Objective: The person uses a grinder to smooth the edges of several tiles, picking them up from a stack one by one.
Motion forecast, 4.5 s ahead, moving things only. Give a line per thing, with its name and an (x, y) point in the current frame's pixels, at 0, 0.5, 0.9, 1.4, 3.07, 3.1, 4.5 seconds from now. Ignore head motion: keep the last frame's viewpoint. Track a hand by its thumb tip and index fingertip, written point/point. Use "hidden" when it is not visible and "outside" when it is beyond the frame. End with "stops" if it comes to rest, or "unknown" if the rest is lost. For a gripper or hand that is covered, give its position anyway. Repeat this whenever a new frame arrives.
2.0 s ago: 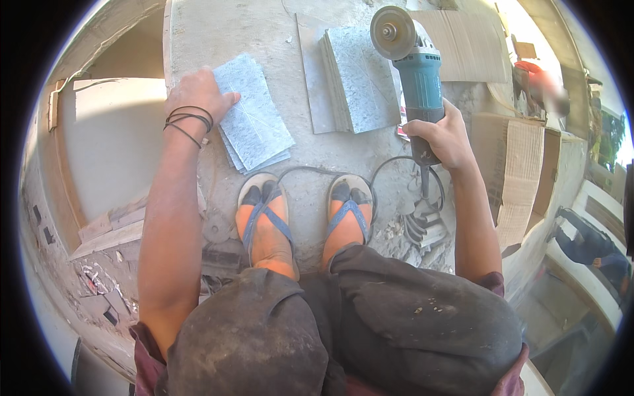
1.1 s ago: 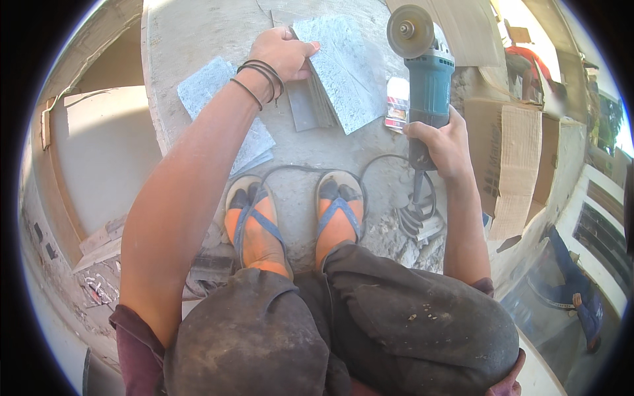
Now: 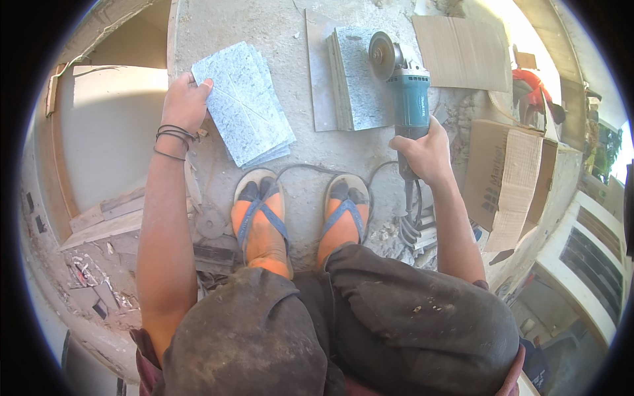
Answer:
teal angle grinder: (411, 99) (415, 142) (413, 102) (414, 85) (421, 105) (419, 99) (426, 101)
blue-grey speckled tile: (367, 79) (367, 79) (367, 79) (367, 79) (367, 79) (367, 79) (340, 74)
left hand: (210, 80)/(208, 80) (226, 90)/(200, 84) (235, 95)/(194, 58) (243, 108)/(209, 56) (244, 108)/(210, 56) (244, 108)/(210, 56) (315, 38)/(309, 36)
right hand: (397, 140)/(408, 127) (403, 181)/(415, 167) (398, 142)/(409, 130) (411, 128)/(417, 113) (428, 144)/(434, 124) (425, 139)/(431, 119) (409, 137)/(416, 126)

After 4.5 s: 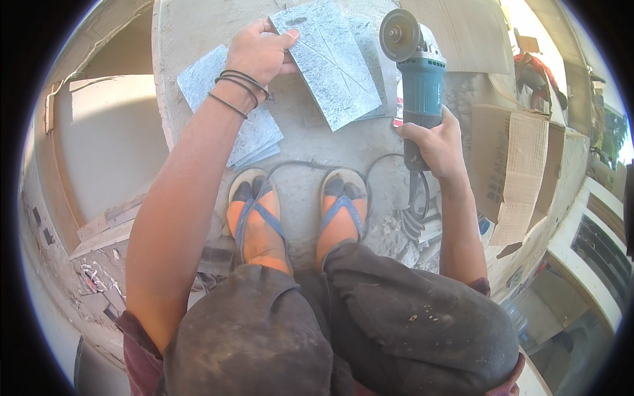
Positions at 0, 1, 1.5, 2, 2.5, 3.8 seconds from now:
teal angle grinder: (422, 87) (398, 86) (404, 130) (403, 103) (403, 64) (427, 110)
blue-grey speckled tile: (326, 65) (219, 108) (220, 110) (218, 103) stops
left hand: (297, 31)/(293, 30) (191, 84)/(184, 93) (200, 87)/(169, 91) (214, 89)/(182, 63) stops
right hand: (406, 127)/(414, 115) (387, 128)/(400, 116) (394, 172)/(408, 159) (391, 145)/(403, 133) (394, 108)/(403, 98) (432, 150)/(438, 128)

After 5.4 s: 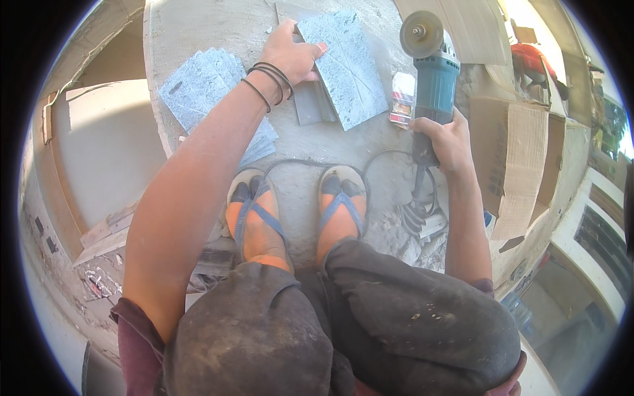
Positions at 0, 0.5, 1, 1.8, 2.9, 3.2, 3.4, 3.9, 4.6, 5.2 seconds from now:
teal angle grinder: (435, 85) (395, 73) (388, 81) (396, 110) (387, 62) (388, 63) (400, 78) (413, 101) (423, 62) (431, 91)
blue-grey speckled tile: (345, 68) (205, 100) (211, 109) (218, 104) stops
left hand: (327, 46)/(308, 36) (173, 77)/(172, 66) (178, 89)/(175, 80) (191, 87)/(173, 88) (185, 94)/(162, 75) (182, 94)/(161, 74) (183, 94)/(161, 73) (186, 93)/(162, 73) (311, 42)/(292, 21) (322, 41)/(300, 23)
right hand: (416, 122)/(422, 112) (384, 117)/(395, 105) (378, 123)/(390, 110) (385, 151)/(396, 138) (394, 106)/(401, 88) (398, 107)/(404, 85) (408, 121)/(415, 97) (420, 140)/(425, 115) (407, 103)/(413, 92) (415, 129)/(421, 119)

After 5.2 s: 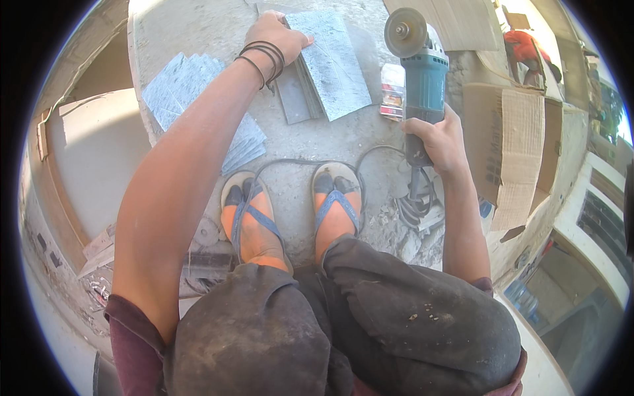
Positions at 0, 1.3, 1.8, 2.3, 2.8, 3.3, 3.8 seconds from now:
teal angle grinder: (424, 82) (378, 66) (386, 95) (387, 111) (384, 59) (379, 62) (377, 59)
blue-grey speckled tile: (330, 63) (203, 108) stops
left hand: (311, 39)/(289, 22) (168, 84)/(162, 75) (170, 83)/(162, 77) (175, 85)/(154, 80) (183, 84)/(155, 81) stops
right hand: (409, 121)/(415, 111) (370, 108)/(383, 95) (376, 138)/(388, 122) (378, 152)/(390, 136) (375, 105)/(386, 93) (388, 105)/(396, 87) (390, 100)/(397, 78)

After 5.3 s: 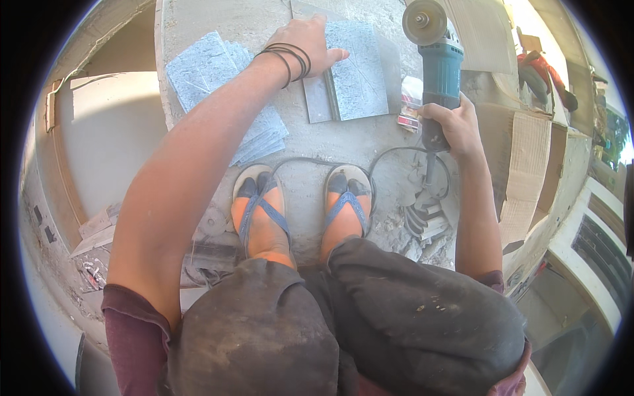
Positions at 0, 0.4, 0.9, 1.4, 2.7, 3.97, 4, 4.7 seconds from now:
teal angle grinder: (441, 73) (451, 100) (421, 85) (396, 76) (399, 123) (390, 65) (390, 65) (420, 114)
blue-grey speckled tile: (357, 70) (361, 75) (296, 69) (208, 101) (216, 100) stops
left hand: (336, 54)/(316, 28) (343, 56)/(314, 32) (273, 42)/(260, 31) (174, 80)/(174, 65) (203, 80)/(163, 58) unknown
right hand: (422, 109)/(427, 100) (429, 131)/(434, 122) (405, 122)/(412, 111) (385, 114)/(397, 104) (387, 158)/(400, 146) (398, 106)/(404, 88) (399, 106)/(405, 88) (424, 151)/(428, 127)

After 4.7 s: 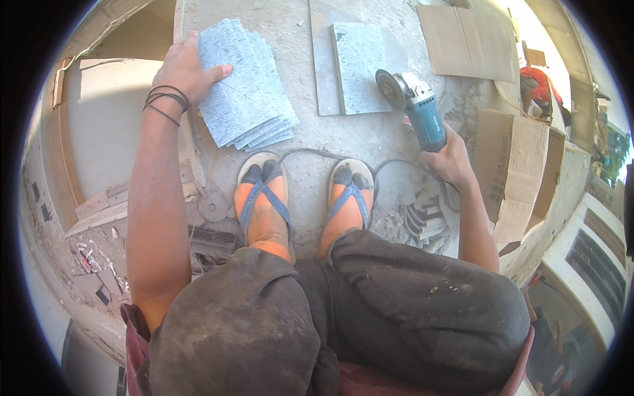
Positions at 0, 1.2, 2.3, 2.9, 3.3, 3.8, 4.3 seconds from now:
teal angle grinder: (423, 116) (441, 101) (397, 80) (396, 100) (392, 126) (395, 69) (397, 72)
blue-grey speckled tile: (362, 68) (362, 76) (213, 82) (221, 88) stops
left hand: (223, 68)/(187, 35) (351, 53)/(326, 28) (183, 41)/(178, 34) (200, 52)/(180, 45) (210, 54)/(179, 45) (214, 58)/(177, 45) (212, 56)/(183, 52)
right hand: (425, 151)/(429, 128) (420, 129)/(424, 123) (385, 116)/(397, 109) (382, 136)/(394, 127) (379, 160)/(391, 150) (381, 104)/(392, 97) (397, 111)/(406, 98)

